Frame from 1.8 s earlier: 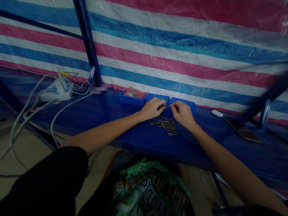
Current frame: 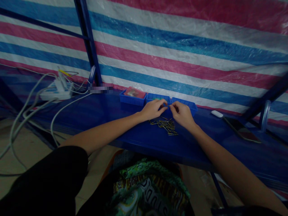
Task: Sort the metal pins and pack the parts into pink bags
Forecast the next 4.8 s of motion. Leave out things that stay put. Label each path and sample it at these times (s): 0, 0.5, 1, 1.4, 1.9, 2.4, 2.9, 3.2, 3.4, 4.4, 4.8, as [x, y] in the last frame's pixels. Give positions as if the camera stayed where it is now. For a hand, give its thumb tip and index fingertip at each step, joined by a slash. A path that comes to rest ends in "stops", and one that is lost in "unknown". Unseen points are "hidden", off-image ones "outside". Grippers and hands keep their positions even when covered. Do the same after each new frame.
thin metal pin: hidden hidden hidden [165, 115] [168, 111] [168, 109] [167, 109] [166, 109] [166, 109] [167, 108] [168, 107]
left hand: [166, 108]/[167, 106] [165, 107]/[166, 109] [164, 118]/[165, 118] [162, 114]/[163, 114] [165, 110]/[165, 111] [165, 109]/[165, 110] [165, 108]/[165, 111] [164, 108]/[163, 112] [164, 108]/[163, 112] [166, 107]/[165, 110] [166, 109]/[166, 110]
right hand: [171, 106]/[170, 110] [172, 105]/[171, 107] [193, 102]/[192, 103] [183, 104]/[184, 104] [170, 111]/[170, 110] [170, 111]/[169, 112] [168, 111]/[168, 112] [167, 111]/[167, 113] [168, 111]/[167, 114] [169, 109]/[167, 111] [169, 109]/[168, 113]

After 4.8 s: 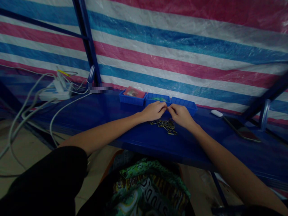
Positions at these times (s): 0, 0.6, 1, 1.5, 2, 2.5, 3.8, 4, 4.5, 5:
left hand: [166, 108]/[166, 110] [166, 107]/[163, 111] [165, 107]/[162, 111] [166, 105]/[167, 104] stops

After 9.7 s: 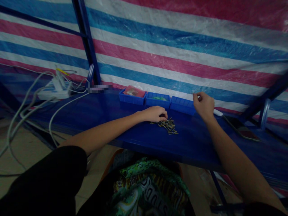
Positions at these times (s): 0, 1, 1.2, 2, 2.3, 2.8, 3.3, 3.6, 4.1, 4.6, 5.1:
left hand: [166, 120]/[166, 120] [163, 107]/[167, 107] [164, 108]/[166, 108] [163, 108]/[165, 110] [163, 108]/[165, 110] [164, 109]/[167, 110] [163, 109]/[166, 110] [164, 108]/[166, 109] [166, 106]/[166, 107] stops
right hand: [194, 95]/[193, 98] [170, 109]/[170, 113] [170, 109]/[170, 113] [170, 109]/[168, 110] [170, 109]/[167, 110] [170, 108]/[168, 109] stops

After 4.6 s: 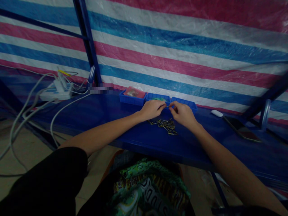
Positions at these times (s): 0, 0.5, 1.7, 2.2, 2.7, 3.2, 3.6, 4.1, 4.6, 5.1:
thin metal pin: hidden hidden hidden hidden hidden hidden hidden hidden [165, 119] [167, 112]
left hand: [165, 107]/[166, 108] [166, 107]/[166, 108] [167, 106]/[167, 107] [166, 105]/[166, 106] [167, 106]/[166, 106] [167, 106]/[168, 104] [166, 105]/[166, 106] [166, 117]/[166, 118] [163, 119]/[165, 120] [164, 113]/[164, 114]
right hand: [170, 108]/[168, 107] [170, 108]/[168, 108] [170, 107]/[169, 108] [169, 108]/[169, 105] [171, 105]/[170, 108] [171, 105]/[171, 107] [172, 105]/[170, 106] [186, 103]/[187, 104] [171, 108]/[171, 109] [168, 111]/[167, 111]

